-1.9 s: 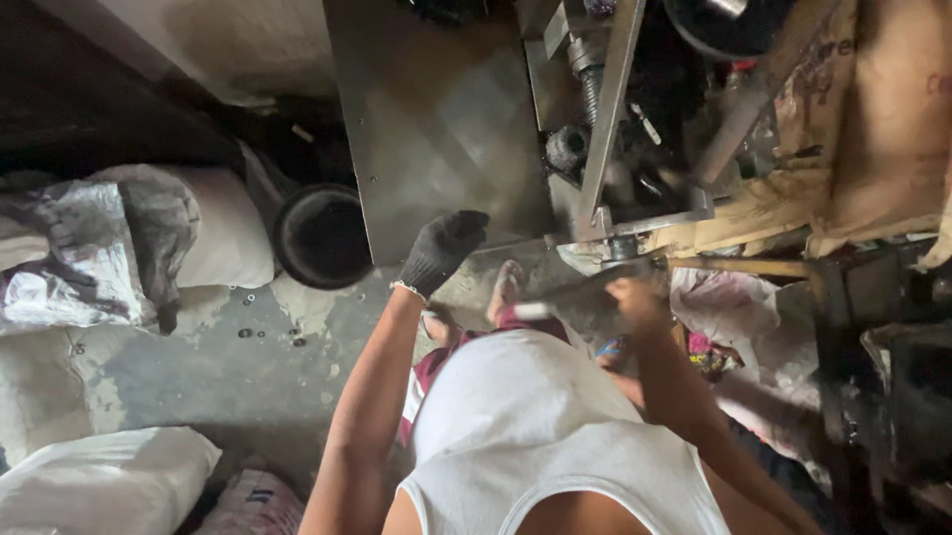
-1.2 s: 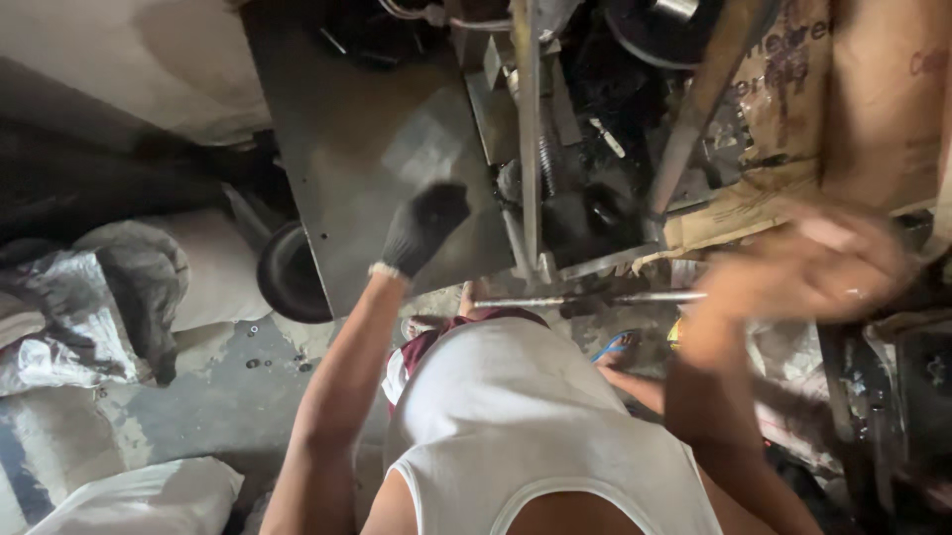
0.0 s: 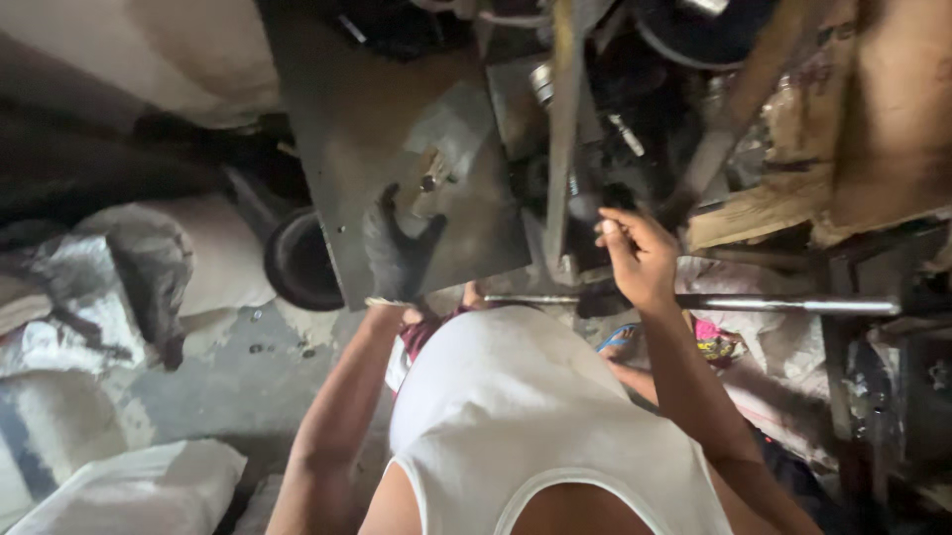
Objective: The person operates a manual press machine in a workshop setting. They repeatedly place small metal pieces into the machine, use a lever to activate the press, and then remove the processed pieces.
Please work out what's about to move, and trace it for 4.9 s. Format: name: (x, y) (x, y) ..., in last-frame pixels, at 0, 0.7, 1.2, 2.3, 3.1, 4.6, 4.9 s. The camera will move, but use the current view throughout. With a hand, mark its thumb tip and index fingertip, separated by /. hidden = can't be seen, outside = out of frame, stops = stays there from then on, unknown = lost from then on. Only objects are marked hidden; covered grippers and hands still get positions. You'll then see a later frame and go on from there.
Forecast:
small steel mold block: (431, 171) (435, 184) (471, 223) (414, 225) (413, 219) (436, 200) (497, 86)
left hand: (441, 218)/(398, 184) (452, 208)/(430, 156) (485, 245)/(482, 172) (409, 270)/(344, 208) (411, 267)/(358, 207) (449, 221)/(412, 191) (503, 118)/(469, 90)
right hand: (607, 217)/(605, 205) (604, 212)/(610, 206) (606, 212)/(612, 204) (460, 212)/(469, 205) (480, 226)/(447, 182) (595, 228)/(605, 200) (617, 206)/(628, 192)

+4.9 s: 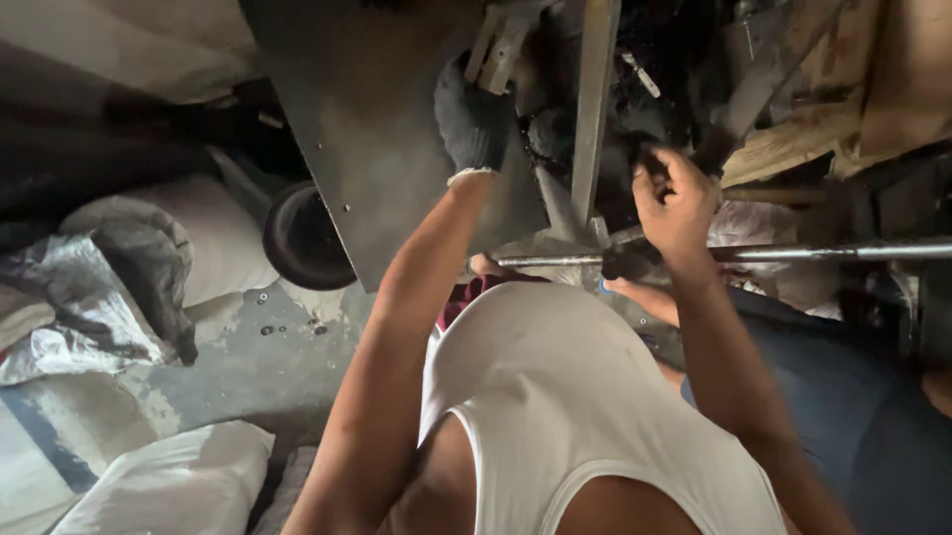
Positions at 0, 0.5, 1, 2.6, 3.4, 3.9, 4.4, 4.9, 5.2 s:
long steel crank bar of the screw clamp: (647, 259) (647, 259) (647, 259) (636, 240) (635, 252) (632, 246) (621, 239) (619, 230) (619, 230)
small steel mold block: (498, 48) outside hidden hidden hidden hidden hidden hidden hidden
small metal switch lever: hidden hidden hidden hidden hidden hidden (788, 51) (775, 82) (712, 73)
left hand: (507, 83)/(468, 54) (523, 27)/outside (542, 17)/(528, 8) (441, 243)/(447, 221) (516, 294)/(496, 292) (501, 299)/(472, 294) (579, 174)/(539, 130) (597, 108)/(564, 105) (598, 104)/(567, 106)
right hand: (638, 170)/(650, 154) (632, 180)/(640, 170) (643, 169)/(652, 173) (656, 250)/(635, 263) (893, 165)/(864, 169) (857, 150)/(831, 147) (829, 150)/(815, 140) (803, 91)/(801, 71) (728, 90)/(721, 64)

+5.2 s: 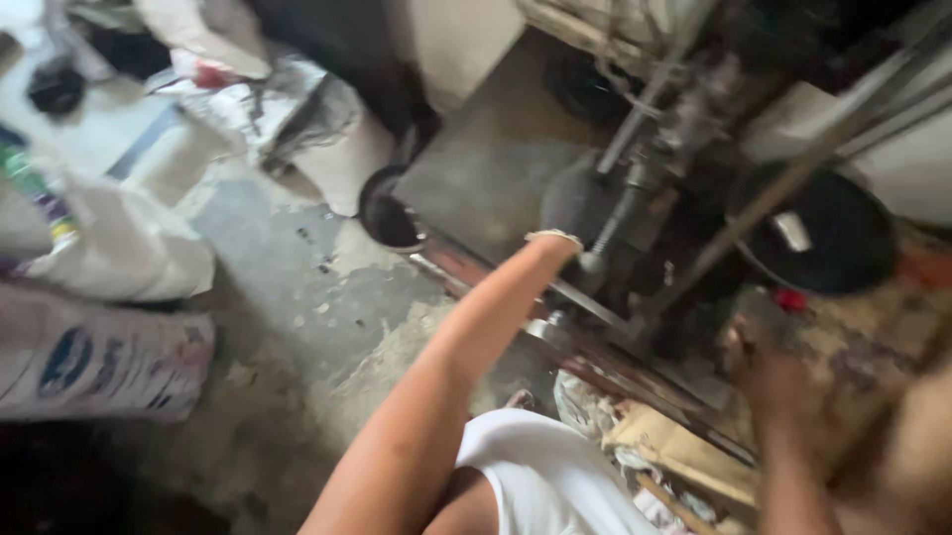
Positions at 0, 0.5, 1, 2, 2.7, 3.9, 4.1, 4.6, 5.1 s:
small metal switch lever: (741, 339) (779, 314) (793, 319) (823, 312) (827, 315) (842, 324) (854, 324) (813, 386) (834, 389)
left hand: (626, 170)/(613, 163) (634, 182)/(620, 166) (636, 181)/(623, 174) (658, 163)/(640, 174) (661, 163)/(647, 168) (660, 163)/(646, 172) (656, 167)/(648, 173) (659, 186)/(655, 178) (674, 187)/(668, 174)
right hand: (733, 337)/(747, 322) (781, 300)/(781, 304) (790, 311)/(790, 313) (814, 305)/(818, 308) (817, 310)/(824, 310) (851, 318)/(843, 310) (862, 332)/(858, 319) (790, 375)/(817, 367) (799, 400)/(826, 385)

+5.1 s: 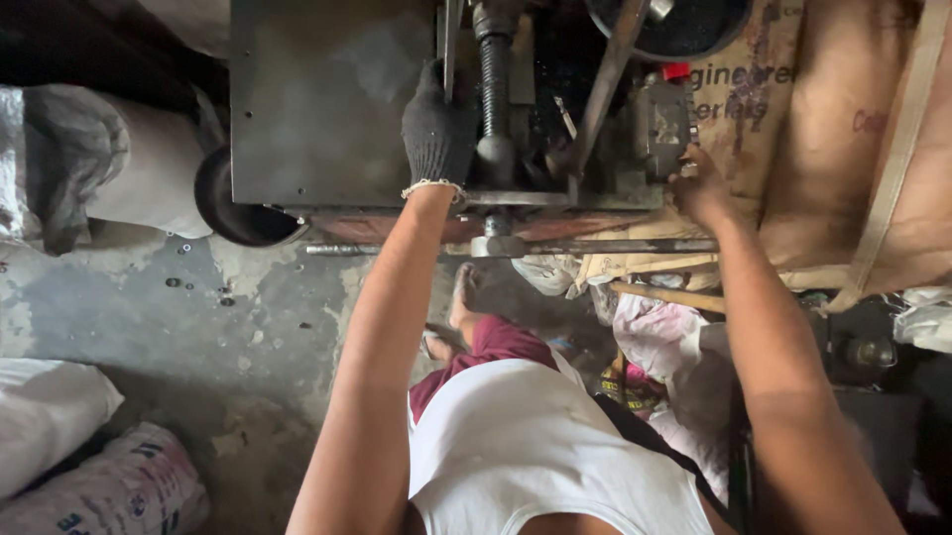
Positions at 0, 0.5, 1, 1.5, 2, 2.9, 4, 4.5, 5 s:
long steel crank bar of the screw clamp: (506, 247) (506, 247) (507, 264) (493, 255) (507, 257) (427, 259) (483, 258) stops
small steel mold block: hidden hidden hidden hidden hidden hidden hidden (472, 40) (430, 11)
small metal switch lever: (690, 152) (693, 147) (699, 131) hidden hidden hidden hidden hidden hidden
left hand: (466, 71)/(451, 61) (407, 267)/(397, 231) (380, 264)/(388, 255) (373, 258)/(385, 248) (373, 259)/(360, 259) (353, 215)/(365, 201) (333, 171)/(343, 157) (443, 13)/outside (413, 19)/outside
right hand: (672, 179)/(682, 152) (674, 172)/(688, 141) outside outside (772, 224)/(738, 235) (389, 263)/(390, 257) (711, 215)/(692, 216) (521, 50)/(528, 37) (499, 42)/(501, 31)

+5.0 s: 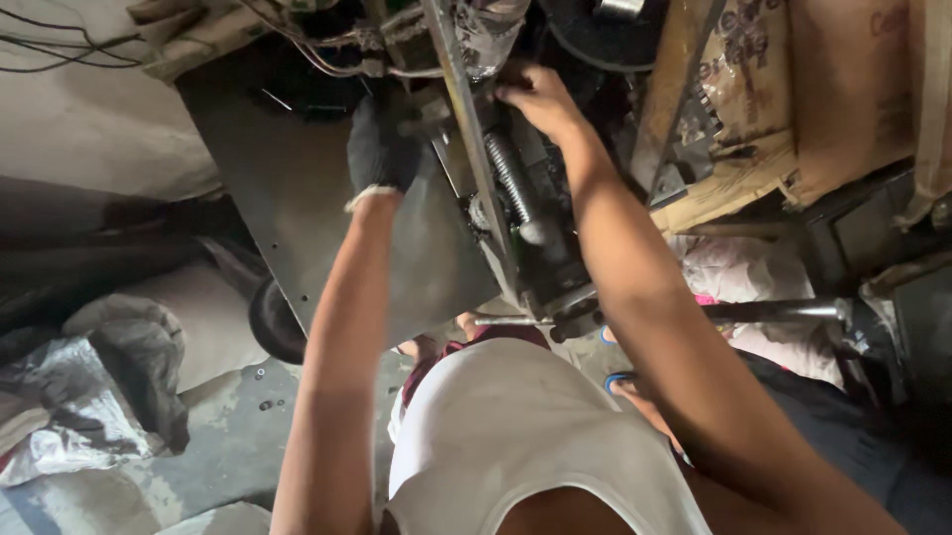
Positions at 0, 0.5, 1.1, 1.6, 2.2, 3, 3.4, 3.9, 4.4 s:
small steel mold block: (431, 110) (364, 267) (376, 270) (417, 287) (415, 298) (355, 300) (367, 291) (361, 293) (357, 301)
cluster of black molded plastic rings: hidden hidden hidden hidden hidden (388, 270) (390, 245) hidden hidden
left hand: (418, 125)/(402, 103) (367, 301)/(326, 272) (404, 293)/(359, 244) (436, 305)/(410, 232) (432, 312)/(412, 250) (359, 349)/(279, 299) (373, 336)/(294, 287) (375, 342)/(302, 289) (364, 345)/(299, 293)
right hand: (498, 94)/(493, 80) (525, 71)/(532, 74) (553, 244)/(555, 240) (541, 259)/(547, 254) (542, 256)/(547, 248) (409, 261)/(415, 248) (407, 235)/(410, 229) (408, 245)/(391, 207) (416, 313)/(371, 280)

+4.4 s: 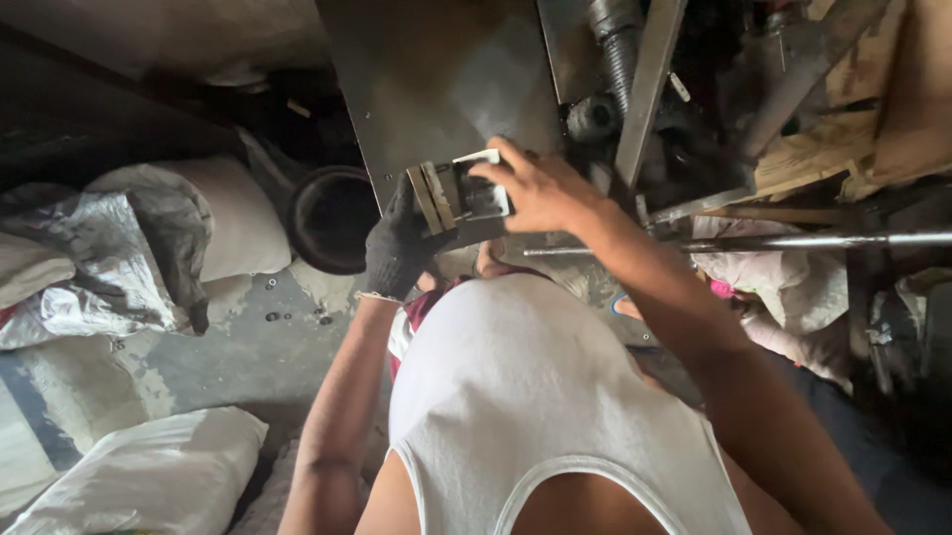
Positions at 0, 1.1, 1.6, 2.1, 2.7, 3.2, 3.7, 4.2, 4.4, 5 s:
long steel crank bar of the screw clamp: (684, 247) (684, 247) (684, 247) (684, 247) (680, 253) (604, 260) (675, 252) (654, 258) (644, 264) (692, 250)
small steel mold block: (458, 190) (521, 90) outside hidden hidden hidden hidden hidden hidden hidden
left hand: (456, 237)/(402, 171) (529, 122)/(495, 86) (567, 13)/outside outside/(566, 0) (421, 215)/(420, 193) (468, 227)/(471, 209) (545, 283)/(538, 278) (513, 291)/(486, 277) (509, 304)/(481, 283) (681, 123)/(652, 85)
right hand: (514, 215)/(479, 170) (684, 169)/(692, 147) (680, 164)/(685, 159) (675, 162)/(680, 154) (736, 260)/(760, 238) (607, 284)/(597, 280) (923, 189)/(925, 179) (879, 195)/(874, 190) (860, 194)/(852, 192) (885, 194)/(866, 182)

